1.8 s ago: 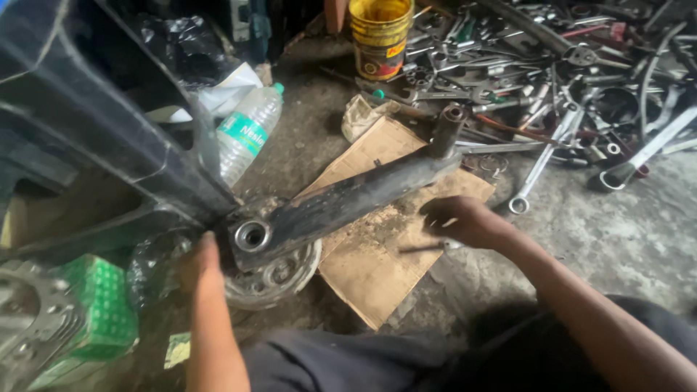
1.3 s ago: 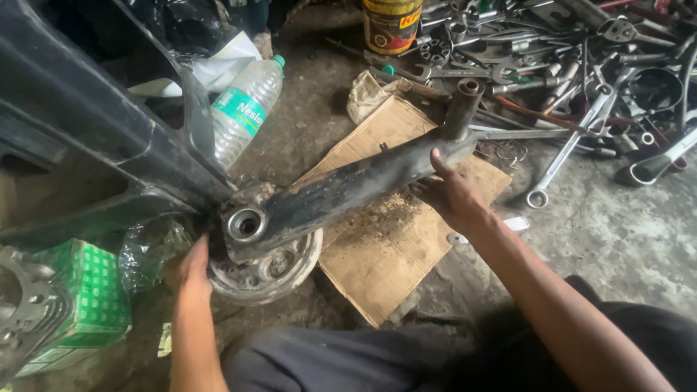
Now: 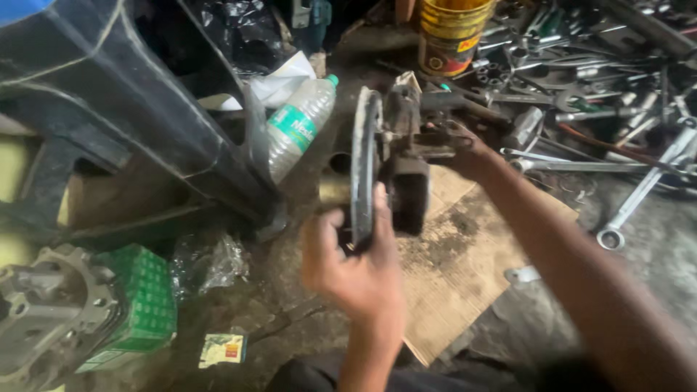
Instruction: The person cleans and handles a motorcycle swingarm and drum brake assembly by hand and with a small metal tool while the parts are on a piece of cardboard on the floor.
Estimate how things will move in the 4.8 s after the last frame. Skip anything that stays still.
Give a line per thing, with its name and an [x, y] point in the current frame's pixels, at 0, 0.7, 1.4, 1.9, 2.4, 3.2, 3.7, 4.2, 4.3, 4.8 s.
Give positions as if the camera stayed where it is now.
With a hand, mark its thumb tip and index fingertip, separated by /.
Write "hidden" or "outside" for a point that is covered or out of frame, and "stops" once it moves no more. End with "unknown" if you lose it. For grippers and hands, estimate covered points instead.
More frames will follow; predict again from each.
swingarm with drum brake plate: [394, 158] [419, 156] [415, 156] [412, 155] [412, 151] stops
flat metal scraper blade: [525, 274] [533, 268] [456, 244] [455, 249] [446, 237] [437, 236] [439, 237] [442, 231] [447, 243] [441, 234]
left hand: [377, 188]/[360, 211] [414, 187]/[391, 206] [393, 174]/[363, 181] [389, 175]/[371, 187] [389, 174]/[361, 178] [387, 174]/[370, 183] [389, 173]/[373, 181] [386, 174]/[355, 176] [387, 173]/[369, 180] [386, 172]/[364, 178]
right hand: [437, 133]/[425, 121] [533, 267]/[523, 247] [443, 258]/[439, 237] [450, 255]/[446, 229] [440, 246]/[440, 238] [434, 241]/[428, 261] [442, 236]/[432, 257] [439, 242]/[430, 256] [437, 243]/[430, 246] [436, 240]/[425, 249]

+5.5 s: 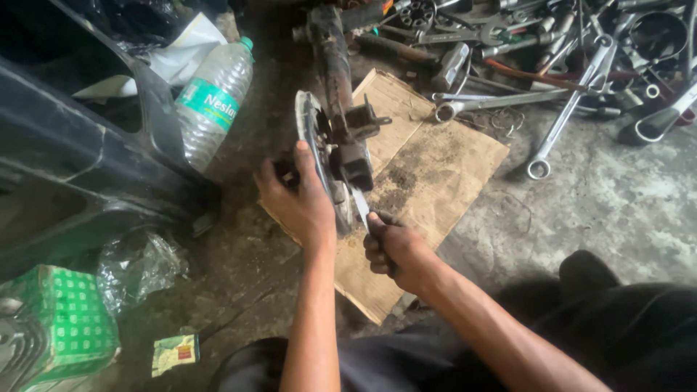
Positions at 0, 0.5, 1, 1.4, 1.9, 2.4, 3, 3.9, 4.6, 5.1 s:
flat metal scraper blade: [364, 211] [363, 208] [363, 210] [363, 187] [364, 201] [368, 181] [376, 185] [364, 187] [353, 198] [359, 184]
left hand: [302, 142]/[284, 152] [302, 136]/[268, 147] [300, 142]/[280, 153] [299, 134]/[270, 146] [300, 141]/[291, 153] [303, 140]/[293, 155] [303, 138]/[266, 151] [307, 145]/[289, 151] [298, 138]/[267, 150] [300, 147]/[290, 158]
right hand: [371, 213]/[369, 222] [371, 214]/[366, 221] [368, 214]/[361, 222] [375, 200]/[372, 203] [378, 218]/[372, 211] [376, 188]/[370, 199] [379, 203]/[383, 184] [365, 188]/[363, 207] [361, 210]/[357, 228] [361, 189]/[356, 207]

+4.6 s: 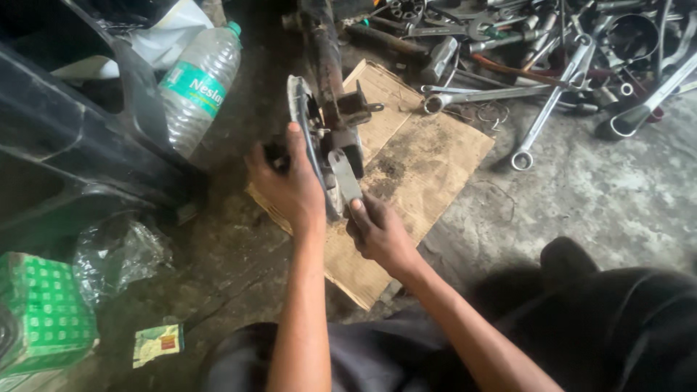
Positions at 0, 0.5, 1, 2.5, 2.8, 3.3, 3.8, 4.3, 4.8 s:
flat metal scraper blade: [348, 185] [354, 171] [357, 174] [355, 171] [353, 178] [382, 175] [365, 188] [364, 191] [366, 202]
left hand: [294, 122]/[262, 135] [297, 130]/[285, 143] [300, 131]/[291, 142] [301, 128]/[293, 143] [295, 125]/[270, 132] [292, 133]/[281, 138] [296, 123]/[282, 134] [295, 127]/[277, 132] [300, 129]/[284, 136]
right hand: [357, 197]/[352, 215] [357, 175]/[352, 194] [359, 177]/[353, 195] [357, 178]/[352, 200] [358, 188]/[352, 208] [390, 179]/[396, 203] [366, 201]/[362, 185] [367, 202]/[370, 202] [370, 233]/[370, 194]

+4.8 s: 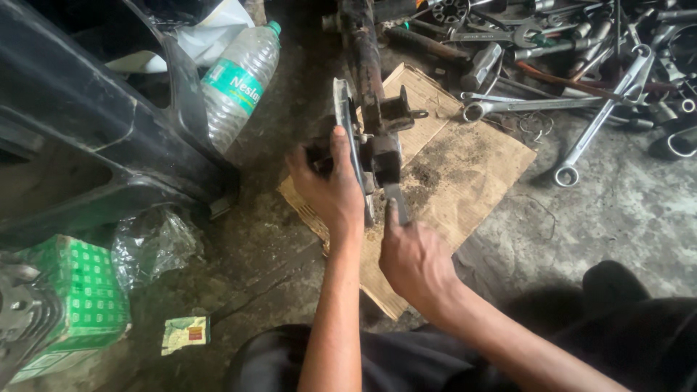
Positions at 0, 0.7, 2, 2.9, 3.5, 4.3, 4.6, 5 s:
swingarm with drum brake plate: [370, 102] [361, 108] [362, 101] [361, 101] [345, 110] stops
flat metal scraper blade: [396, 207] [394, 208] [391, 208] [384, 222] [381, 210] [390, 205] [395, 201] [395, 201]
left hand: [339, 132]/[322, 138] [338, 130]/[318, 137] [332, 128]/[307, 127] [330, 133]/[302, 132] [337, 129]/[302, 136] [337, 131]/[317, 142] [333, 131]/[309, 140] [335, 132]/[316, 143]
right hand: [399, 238]/[401, 199] [393, 230]/[394, 197] [390, 228]/[390, 204] [388, 232]/[390, 212] [390, 212]/[388, 225] [403, 217]/[396, 237] [404, 209]/[396, 226] [402, 207]/[395, 225]

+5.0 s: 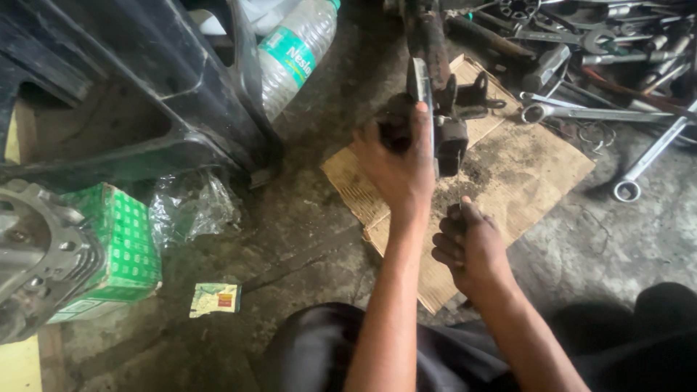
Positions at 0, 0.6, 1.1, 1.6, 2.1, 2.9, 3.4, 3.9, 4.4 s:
right hand: [466, 200]/[458, 219] [468, 207]/[460, 229] [462, 209]/[452, 231] [474, 199]/[461, 226] [479, 192]/[464, 219] [478, 192]/[463, 221] [481, 192]/[467, 223] [469, 200]/[458, 226] [475, 197]/[461, 223]

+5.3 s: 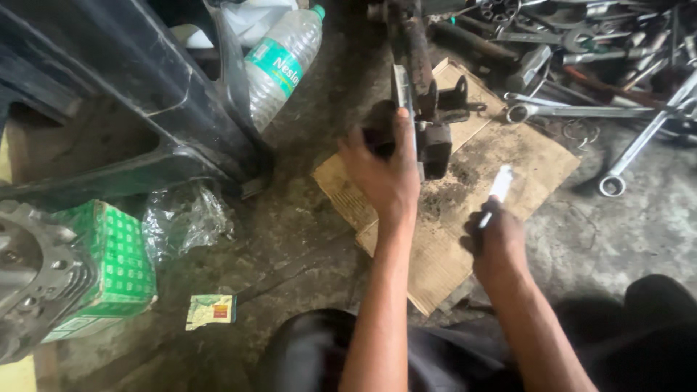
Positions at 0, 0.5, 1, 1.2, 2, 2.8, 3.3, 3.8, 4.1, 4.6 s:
swingarm with drum brake plate: [417, 94] [418, 95] [414, 94] [419, 95] [436, 101] [452, 100] [462, 100] [450, 97] [453, 90] [457, 88]
flat metal scraper blade: [497, 192] [543, 165] [532, 224] [564, 201] [647, 211] stops
thin dark metal rod tool: hidden hidden hidden hidden [499, 311] [499, 311] [482, 288] [540, 124] [513, 117] [515, 118]
left hand: [405, 116]/[359, 122] [431, 119]/[367, 105] [421, 119]/[366, 112] [428, 113]/[355, 98] [442, 113]/[431, 123] [474, 132]/[453, 137] [495, 133]/[469, 125] [472, 124]/[453, 128] [470, 116]/[453, 111] [495, 115]/[464, 119]
right hand: [492, 201]/[484, 209] [526, 208]/[540, 179] [521, 237]/[528, 202] [542, 212]/[568, 189] [482, 111]/[470, 95] [510, 147]/[501, 148] [469, 296]/[461, 290] [504, 134]/[504, 126] [497, 143]/[485, 129] [497, 148]/[492, 131]

